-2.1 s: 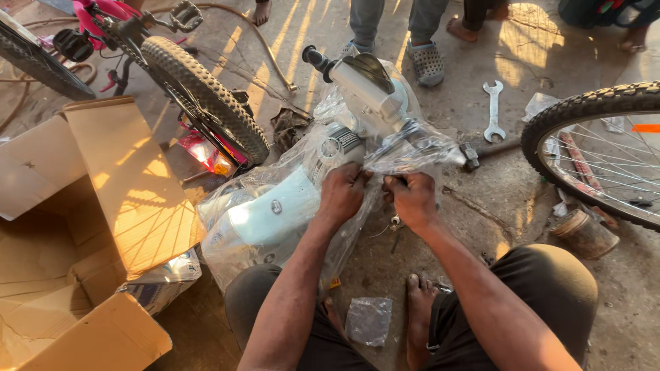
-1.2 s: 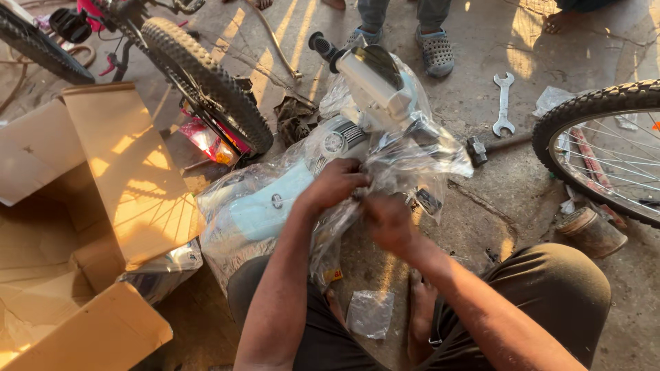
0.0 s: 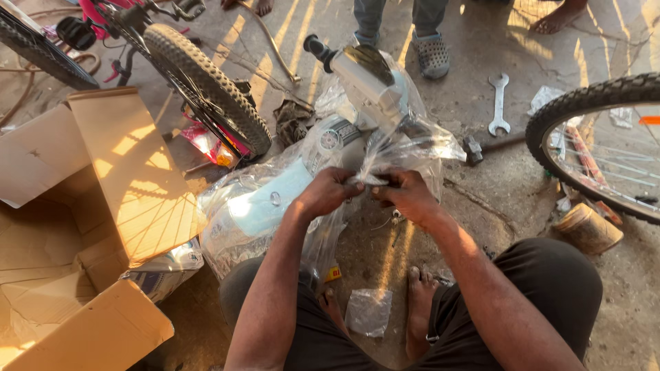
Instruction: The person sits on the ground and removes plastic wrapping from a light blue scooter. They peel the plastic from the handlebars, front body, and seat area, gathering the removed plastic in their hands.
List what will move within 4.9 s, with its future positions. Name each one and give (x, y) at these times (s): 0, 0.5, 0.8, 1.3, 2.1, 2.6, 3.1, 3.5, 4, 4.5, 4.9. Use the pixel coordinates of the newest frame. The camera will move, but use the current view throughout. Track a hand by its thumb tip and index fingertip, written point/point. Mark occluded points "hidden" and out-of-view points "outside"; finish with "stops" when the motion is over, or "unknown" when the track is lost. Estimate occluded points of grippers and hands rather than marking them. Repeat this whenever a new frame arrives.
left hand: (364, 185)/(359, 179) (349, 187)/(344, 183) (365, 202)/(363, 193) (365, 172)/(356, 156) (360, 204)/(352, 155) (356, 207)/(351, 175) (369, 205)/(360, 152) (358, 173)/(357, 155) (358, 186)/(355, 154) (348, 181)/(350, 155) (356, 182)/(351, 160)
right hand: (375, 191)/(375, 185) (400, 163)/(396, 165) (375, 170)/(370, 170) (366, 185)/(361, 182) (375, 176)/(373, 172) (380, 181)/(380, 174) (371, 195)/(370, 187) (368, 156)/(362, 153) (370, 160)/(351, 154) (362, 202)/(360, 182) (365, 191)/(353, 189)

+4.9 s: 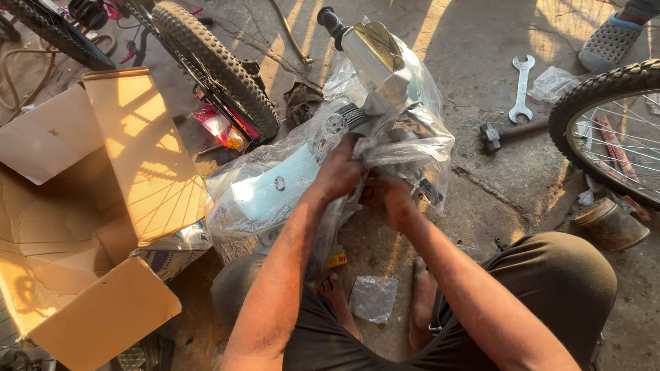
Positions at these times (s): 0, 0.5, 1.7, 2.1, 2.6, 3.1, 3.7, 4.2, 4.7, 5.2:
left hand: (363, 163)/(358, 142) (363, 163)/(357, 129) (364, 161)/(366, 156) (365, 161)/(361, 166) (367, 149)/(362, 158) (358, 153)/(358, 152) (369, 145)/(369, 144) (367, 171)/(374, 152) (369, 163)/(365, 158) (375, 139)/(385, 127)
right hand: (371, 173)/(359, 171) (367, 163)/(370, 160) (383, 146)/(369, 137) (373, 181)/(365, 181) (393, 151)/(382, 151) (377, 156)/(377, 151) (378, 168)/(378, 165) (393, 163)/(389, 160) (370, 167)/(370, 170) (379, 167)/(384, 157)

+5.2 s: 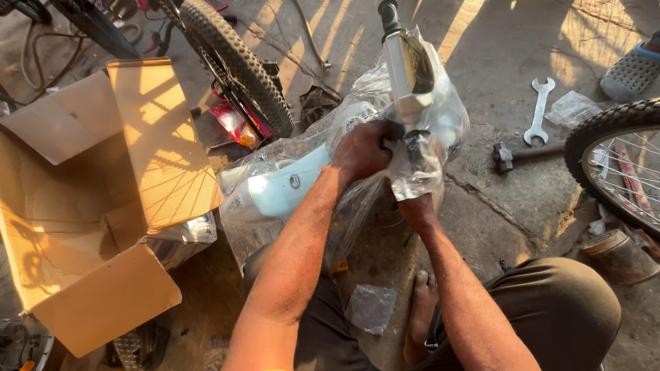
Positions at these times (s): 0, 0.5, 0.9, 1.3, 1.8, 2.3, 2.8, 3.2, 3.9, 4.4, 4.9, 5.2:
clear plastic wrapping: (350, 170) (357, 168) (361, 176) (357, 178) (349, 170) (351, 176) (336, 177) stops
left hand: (390, 146)/(400, 135) (390, 172)/(392, 163) (382, 177)/(384, 170) (355, 168)/(359, 161) (365, 160)/(364, 158) (381, 165)/(384, 174) (375, 170)/(384, 176) (378, 174)/(386, 176) (380, 167)/(379, 181) (378, 175)/(375, 183) (382, 177)/(373, 178) (374, 182)/(368, 176)
right hand: (391, 174)/(397, 165) (389, 185)/(388, 189) (379, 188)/(381, 193) (373, 183)/(374, 197) (390, 175)/(394, 171) (380, 202)/(380, 195) (377, 187)/(379, 183) (378, 169)/(371, 164) (378, 167)/(373, 167) (380, 171)/(376, 168) (380, 171)/(375, 163) (379, 172)/(378, 162)

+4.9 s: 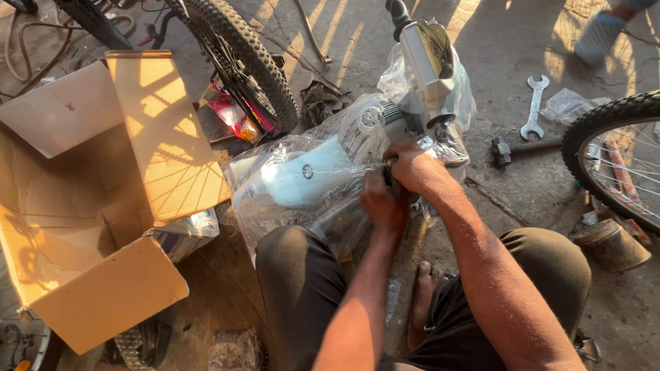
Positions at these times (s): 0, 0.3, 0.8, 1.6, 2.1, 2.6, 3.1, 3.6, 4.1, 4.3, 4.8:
clear plastic wrapping: (355, 167) (353, 168) (356, 172) (362, 169) (365, 168) (363, 169) (365, 166) (368, 172) (370, 170) (370, 168) (362, 165)
left hand: (399, 169)/(389, 170) (391, 173)/(385, 168) (386, 180)/(384, 174) (391, 177)/(397, 178) (390, 176)/(392, 172) (389, 171)/(396, 178) (388, 174)/(388, 177) (382, 188)/(377, 182) (363, 159)/(357, 149) (312, 141)/(311, 139) (261, 161)/(245, 169)
right hand: (395, 164)/(388, 157) (393, 165)/(391, 157) (406, 179)/(392, 162) (402, 183)/(399, 174) (398, 178)/(400, 181) (399, 183)/(400, 180) (420, 176)/(421, 176) (415, 182)/(419, 182) (401, 189)/(405, 183) (391, 211)/(395, 203) (430, 172)/(441, 145)

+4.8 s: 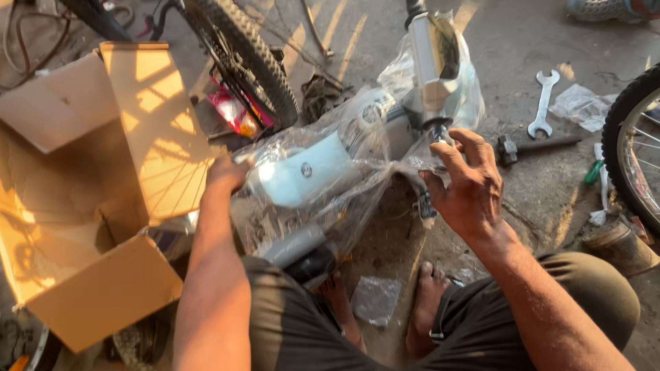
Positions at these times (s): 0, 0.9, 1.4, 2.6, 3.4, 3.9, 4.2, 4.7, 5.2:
light blue toy scooter: (346, 142) (345, 150) (342, 149) (372, 148) (436, 163) (456, 185) (458, 170) (455, 143) (455, 144)
clear plastic wrapping: (356, 167) (352, 173) (349, 174) (384, 167) (442, 183) (456, 208) (457, 192) (456, 158) (456, 154)
left hand: (253, 163)/(236, 171) (294, 130)/(287, 128) (263, 121)/(253, 122) (284, 192)/(273, 208) (397, 218)/(403, 228) (427, 228)/(409, 221) (413, 74)/(404, 68) (414, 5)/outside (424, 20)/(412, 7)
right hand: (425, 175)/(437, 148) (453, 152)/(457, 143) (434, 165)/(456, 133) (471, 87)/(479, 63) (521, 73)/(556, 32) (565, 137)/(574, 118) (483, 177)/(493, 163) (463, 93)/(473, 62) (479, 73)/(481, 68)

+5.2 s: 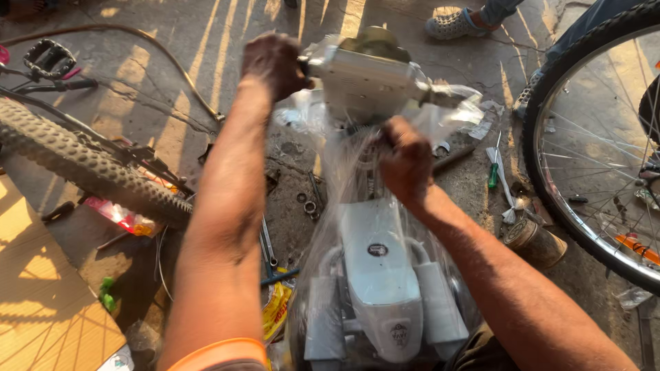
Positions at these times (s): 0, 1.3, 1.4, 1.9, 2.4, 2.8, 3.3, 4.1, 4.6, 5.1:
light blue toy scooter: (375, 213) (423, 250) (414, 252) (417, 256) (432, 252) (429, 239) (424, 241) (424, 245) (422, 250) (416, 243)
clear plastic wrapping: (379, 227) (445, 266) (436, 267) (439, 269) (452, 267) (447, 253) (441, 256) (441, 256) (439, 262) (432, 256)
left hand: (309, 82)/(291, 70) (308, 276)/(299, 279) (304, 306)/(292, 288) (320, 311)/(296, 311) (332, 280)/(342, 291) (321, 280)/(334, 297) (345, 290)/(332, 250) (361, 291)/(358, 281) (342, 269)/(337, 257) (329, 261)/(321, 280)
right hand: (377, 140)/(378, 134) (393, 186)/(397, 180) (371, 213)/(374, 204) (364, 241)/(358, 238) (361, 246)/(353, 241) (359, 280)/(323, 250) (346, 261)/(344, 251) (335, 238)/(322, 235) (347, 257)/(338, 248) (352, 309)/(336, 294)

